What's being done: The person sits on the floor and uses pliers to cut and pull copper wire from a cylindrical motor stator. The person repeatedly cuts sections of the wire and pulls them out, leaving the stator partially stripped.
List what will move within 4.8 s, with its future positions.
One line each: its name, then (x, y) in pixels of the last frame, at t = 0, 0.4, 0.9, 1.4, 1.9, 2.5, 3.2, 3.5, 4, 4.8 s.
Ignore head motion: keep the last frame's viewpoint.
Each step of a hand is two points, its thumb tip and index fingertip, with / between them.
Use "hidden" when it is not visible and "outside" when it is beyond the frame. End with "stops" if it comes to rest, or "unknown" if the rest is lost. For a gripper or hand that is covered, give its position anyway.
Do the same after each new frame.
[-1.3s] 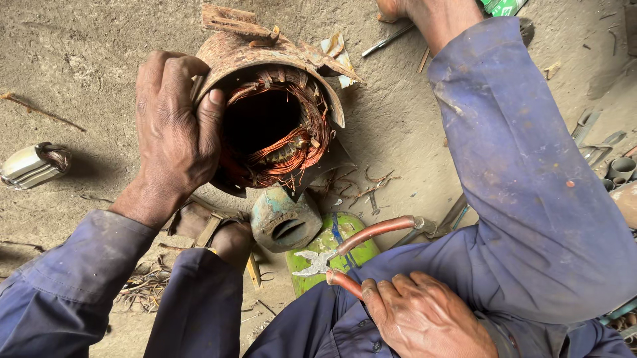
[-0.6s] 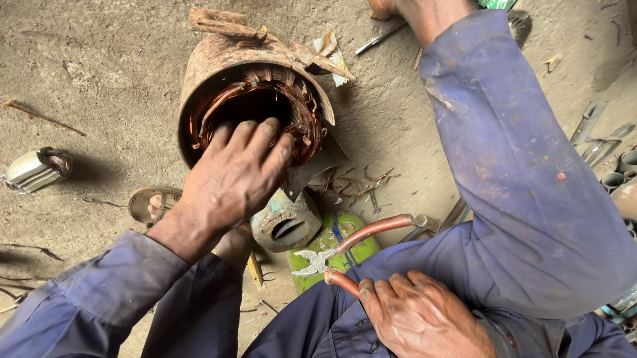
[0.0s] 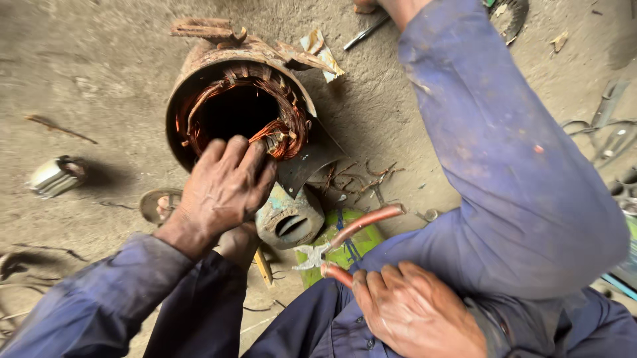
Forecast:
red-handled pliers: (332, 253) (343, 230) (343, 229) (342, 231) (337, 223) (304, 148) (283, 133) (280, 138) (275, 138) (301, 128)
left hand: (256, 183)/(265, 160) (246, 160)/(241, 151) (241, 139)/(244, 124) (225, 137)/(230, 125) (159, 164)/(152, 160) (323, 179)/(320, 173) (307, 169)/(295, 165) (310, 174)/(292, 175) (305, 156)/(298, 149) (220, 104)/(224, 115)
right hand: (374, 303)/(365, 270) (352, 264)/(347, 242) (333, 262)/(342, 259) (328, 258)/(336, 253) (335, 249)/(344, 243) (338, 177)/(345, 178) (311, 165)/(301, 151) (308, 172)/(302, 167) (297, 157)/(288, 174) (318, 172)/(308, 137)

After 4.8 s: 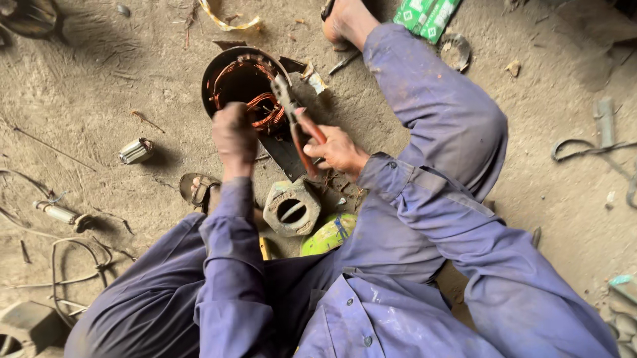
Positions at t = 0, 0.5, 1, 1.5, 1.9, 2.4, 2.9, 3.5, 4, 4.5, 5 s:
red-handled pliers: (296, 118) (276, 151) (264, 156) (251, 144) (249, 148) (257, 157) (364, 112) (339, 129) (319, 53) (327, 58) (332, 66)
cylindrical motor stator with copper windings: (247, 89) (247, 89) (247, 89) (247, 89) (247, 89) (247, 89) (247, 89) (247, 89) (252, 94) (253, 100) (255, 100)
left hand: (245, 108)/(246, 115) (210, 118)/(206, 119) (220, 115)/(214, 115) (231, 122)/(225, 122) (231, 123)/(224, 123) (202, 123)/(192, 121) (328, 180)/(328, 179) (236, 180)/(231, 159) (272, 122)/(274, 121) (269, 131)/(270, 140) (204, 117)/(195, 111)
right hand: (307, 150)/(303, 131) (291, 175)/(283, 163) (284, 175)/(265, 166) (277, 161)/(263, 159) (260, 175)/(246, 175) (270, 190)/(282, 188) (362, 139)/(355, 127) (346, 161)/(337, 154) (329, 95)/(314, 65) (330, 96)/(323, 83) (336, 110)/(327, 63)

